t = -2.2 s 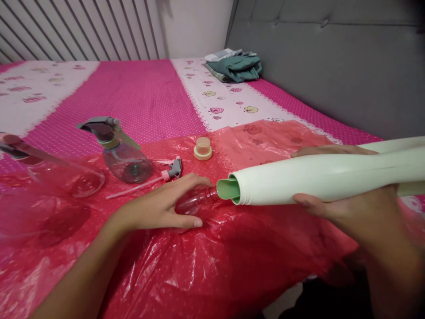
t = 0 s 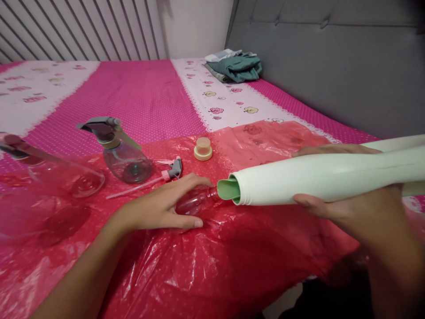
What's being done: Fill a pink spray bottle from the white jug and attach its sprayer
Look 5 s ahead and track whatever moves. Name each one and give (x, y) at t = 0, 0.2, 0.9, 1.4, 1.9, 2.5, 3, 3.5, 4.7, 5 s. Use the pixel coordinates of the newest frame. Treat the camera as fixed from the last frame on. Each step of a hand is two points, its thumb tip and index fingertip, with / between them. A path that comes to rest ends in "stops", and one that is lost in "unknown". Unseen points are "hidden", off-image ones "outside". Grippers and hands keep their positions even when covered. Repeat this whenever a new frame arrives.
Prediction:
white jug with green spout: (332, 175) (332, 175) (327, 173) (322, 173) (324, 172) (326, 174) (327, 175) stops
right hand: (287, 190)/(298, 156) (287, 190)/(297, 155) (287, 184)/(292, 158) (289, 179)/(290, 160) (289, 178)/(290, 160) (285, 185)/(289, 157) (286, 190)/(290, 156) (287, 189)/(291, 156) (289, 190)/(294, 156) (289, 192)/(294, 156)

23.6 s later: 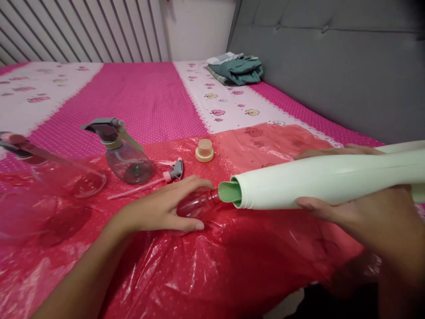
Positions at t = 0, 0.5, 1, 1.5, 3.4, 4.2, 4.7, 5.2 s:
white jug with green spout: (335, 178) (335, 178) (336, 178) (336, 178) (325, 177) (327, 178) stops
right hand: (297, 195)/(299, 158) (296, 195)/(298, 158) (296, 195)/(298, 158) (295, 196)/(299, 158) (317, 164)/(294, 168) (303, 174)/(295, 176) (300, 171)/(294, 171) (295, 175)/(292, 166)

